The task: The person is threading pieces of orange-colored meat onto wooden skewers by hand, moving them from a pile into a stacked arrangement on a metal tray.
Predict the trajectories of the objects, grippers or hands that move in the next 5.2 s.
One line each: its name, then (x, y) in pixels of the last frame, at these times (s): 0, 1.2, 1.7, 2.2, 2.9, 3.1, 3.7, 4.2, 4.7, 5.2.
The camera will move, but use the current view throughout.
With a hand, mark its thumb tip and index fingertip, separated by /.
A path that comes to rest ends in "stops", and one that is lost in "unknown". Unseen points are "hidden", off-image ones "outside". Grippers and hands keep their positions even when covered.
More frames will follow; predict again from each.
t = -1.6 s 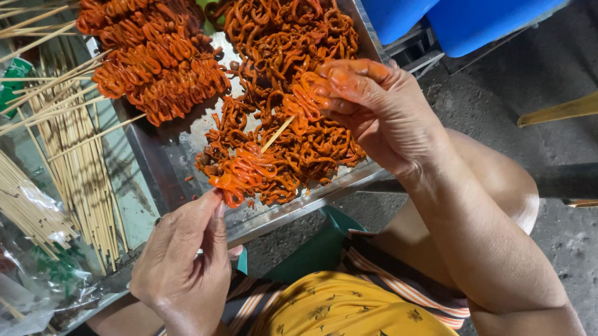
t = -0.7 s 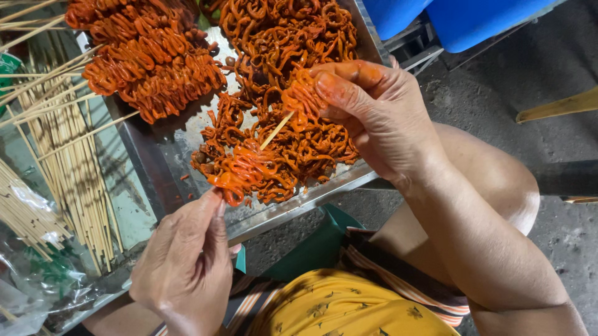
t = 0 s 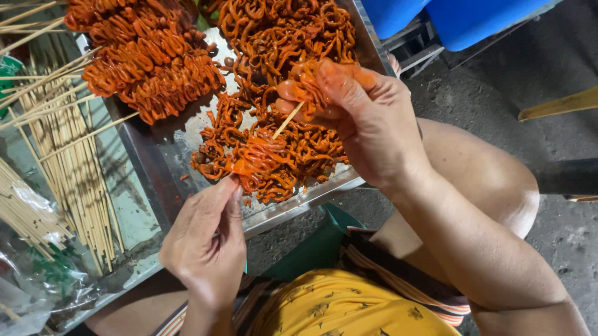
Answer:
wooden skewer with orange meat: (264, 149) (275, 145) (278, 141) (229, 127) (165, 129) (166, 130) (166, 131) (162, 131) (155, 129) (172, 130)
orange meat strand: (310, 90) (284, 120) (285, 120) (238, 104) (170, 105) (173, 106) (172, 109) (169, 108) (163, 105) (180, 107)
left hand: (235, 190)/(226, 181) (244, 190)/(236, 181) (247, 184)/(240, 178) (198, 179)/(191, 175) (140, 195)/(125, 189) (141, 192)/(126, 186) (141, 191)/(129, 194) (142, 194)/(129, 193) (134, 190)/(123, 193) (147, 191)/(132, 189)
right hand: (332, 80)/(312, 72) (288, 138)/(285, 121) (298, 128)/(295, 118) (337, 59)/(333, 42) (278, 97)/(281, 82) (278, 114)/(283, 104) (324, 116)/(318, 101) (290, 136)/(282, 122) (314, 104)/(309, 79) (271, 167)/(259, 161)

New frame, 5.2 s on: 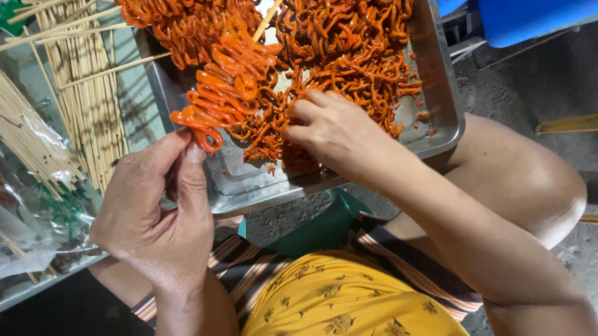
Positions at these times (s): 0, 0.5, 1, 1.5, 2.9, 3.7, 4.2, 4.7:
wooden skewer with orange meat: (231, 81) (218, 81) (208, 78) (213, 80) (197, 76) (203, 81) (194, 77) (202, 78)
orange meat strand: (244, 56) (230, 56) (220, 51) (224, 55) (208, 49) (214, 54) (205, 51) (213, 51)
left hand: (194, 143)/(181, 138) (185, 151)/(175, 145) (177, 151)/(167, 143) (179, 145)/(170, 141) (167, 151)/(157, 143) (167, 146)/(161, 143) (164, 147)/(153, 141) (168, 143)/(156, 139)
right hand: (306, 142)/(294, 134) (286, 155)/(286, 143) (385, 38)/(385, 37) (315, 53)/(335, 48) (356, 45)/(352, 33) (332, 49)/(332, 48) (357, 45)/(354, 40) (318, 53)/(331, 41)

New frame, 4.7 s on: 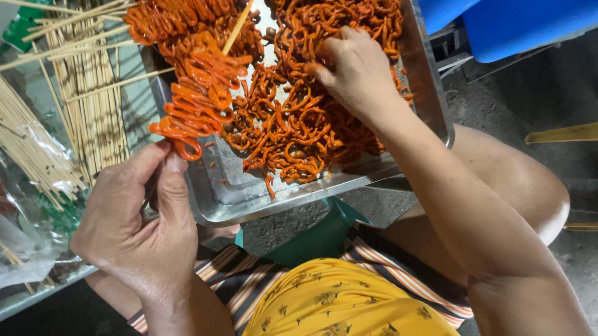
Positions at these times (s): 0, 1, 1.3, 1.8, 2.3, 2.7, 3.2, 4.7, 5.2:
wooden skewer with orange meat: (205, 91) (200, 92) (206, 91) (195, 86) (214, 92) (271, 118) (278, 132) (287, 126) (289, 123)
orange meat strand: (215, 66) (212, 65) (217, 65) (206, 60) (225, 69) (286, 101) (294, 116) hidden hidden
orange meat strand: hidden hidden (338, 84) (375, 93) (353, 91) (339, 110) (347, 91) (340, 92) (354, 61)
left hand: (171, 153)/(160, 149) (167, 159)/(160, 153) (173, 155)/(162, 151) (166, 160)/(157, 150) (177, 154)/(167, 151) (224, 163)/(216, 150) (236, 175)/(229, 161) (247, 171)/(237, 159) (248, 168)/(241, 158)
right hand: (314, 66)/(327, 55) (321, 72)/(312, 61) (371, 81)/(358, 66) (387, 96)/(382, 85) (373, 83)/(368, 70) (362, 86)/(354, 70) (361, 83)/(348, 63) (363, 75)/(339, 112) (371, 66)/(356, 46)

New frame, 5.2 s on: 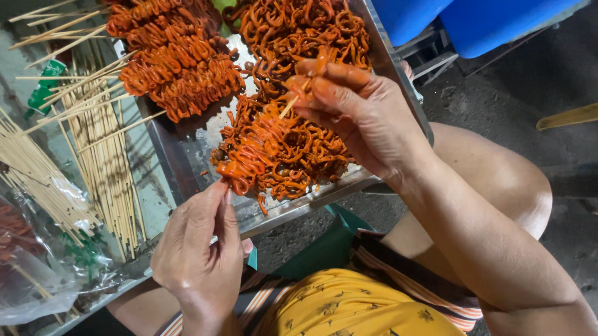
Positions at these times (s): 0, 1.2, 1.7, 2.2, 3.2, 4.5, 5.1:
wooden skewer with orange meat: (259, 145) (252, 155) (256, 159) (250, 157) (250, 143) (256, 148) (267, 148)
orange meat strand: (312, 79) (294, 103) (304, 111) (301, 104) (296, 86) (297, 95) (290, 116)
left hand: (227, 190)/(217, 182) (216, 200)/(206, 188) (215, 209)/(210, 195) (210, 205)/(202, 191) (218, 193)/(209, 183) (224, 195)/(214, 183) (232, 199)/(222, 187)
right hand: (326, 82)/(313, 65) (317, 97)/(306, 88) (321, 100)/(306, 85) (328, 91)/(319, 79) (334, 85)/(315, 82) (328, 90)/(314, 71) (317, 108)/(305, 88)

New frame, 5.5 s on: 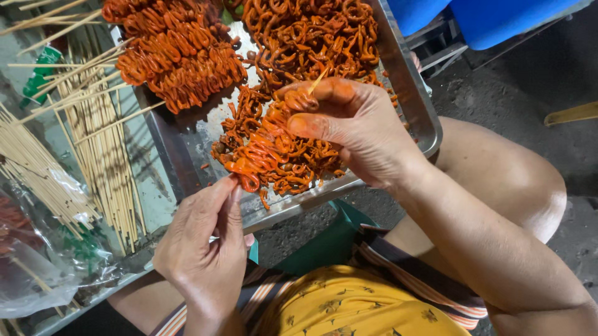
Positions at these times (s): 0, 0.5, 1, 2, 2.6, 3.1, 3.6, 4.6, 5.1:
wooden skewer with orange meat: (270, 138) (270, 135) (243, 122) (218, 120) (213, 121) (211, 120) (214, 121) (204, 119) (203, 122)
orange meat strand: (297, 101) (290, 103) (264, 88) (238, 82) (233, 82) (232, 80) (233, 82) (225, 76) (222, 81)
orange meat strand: hidden hidden hidden (320, 92) (334, 82) hidden hidden hidden hidden
left hand: (234, 186)/(226, 176) (238, 182)/(230, 172) (203, 181)/(191, 174) (178, 185)/(164, 178) (175, 185)/(162, 181) (174, 188)/(164, 186) (175, 189)/(166, 187) (166, 191)/(157, 189) (165, 187)/(150, 186)
right hand: (303, 126)/(302, 98) (312, 111)/(309, 95) (336, 78)/(333, 43) (334, 85)/(321, 83) (371, 63)/(364, 49) (317, 139)/(291, 126) (339, 106)/(335, 98) (346, 117)/(349, 108) (354, 90)/(345, 82)

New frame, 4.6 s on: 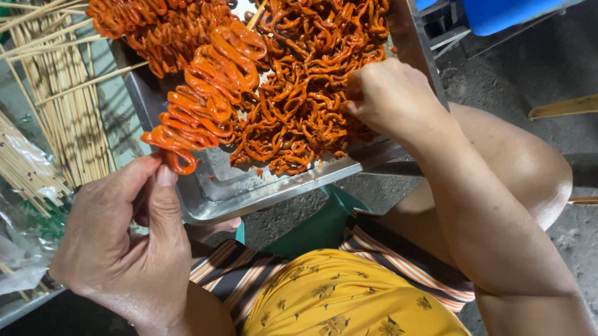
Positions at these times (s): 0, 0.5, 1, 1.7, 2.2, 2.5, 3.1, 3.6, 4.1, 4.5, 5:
wooden skewer with orange meat: (210, 91) (209, 94) (203, 93) (193, 86) (188, 89) (190, 91) (193, 93) (196, 89) (197, 89) (202, 90) (203, 91)
orange meat strand: (236, 45) (234, 50) (227, 47) (219, 38) (214, 39) (217, 43) (218, 44) (220, 43) (222, 43) (227, 45) (228, 47)
orange meat strand: hidden (337, 64) (360, 40) (430, 79) hidden hidden hidden hidden hidden hidden hidden
orange meat strand: hidden hidden hidden hidden hidden hidden hidden hidden (321, 38) (329, 38) (342, 32)
left hand: (163, 168)/(153, 165) (162, 164)/(146, 161) (156, 169)/(146, 166) (150, 171)/(142, 164) (147, 192)/(134, 171) (148, 193)/(137, 172) (151, 182)/(140, 170) (150, 176)/(140, 166) (151, 167)/(138, 164) (157, 162)/(146, 161) (159, 161)/(145, 160)
right hand: (352, 105)/(355, 96) (370, 75)/(359, 67) (404, 48)/(407, 38) (517, 30)/(490, 13) (338, 91)/(330, 58) (369, 131)/(377, 118) (335, 112)/(334, 110) (332, 35)/(339, 24) (323, 45)/(329, 35) (346, 53)/(346, 41) (364, 38)/(355, 41)

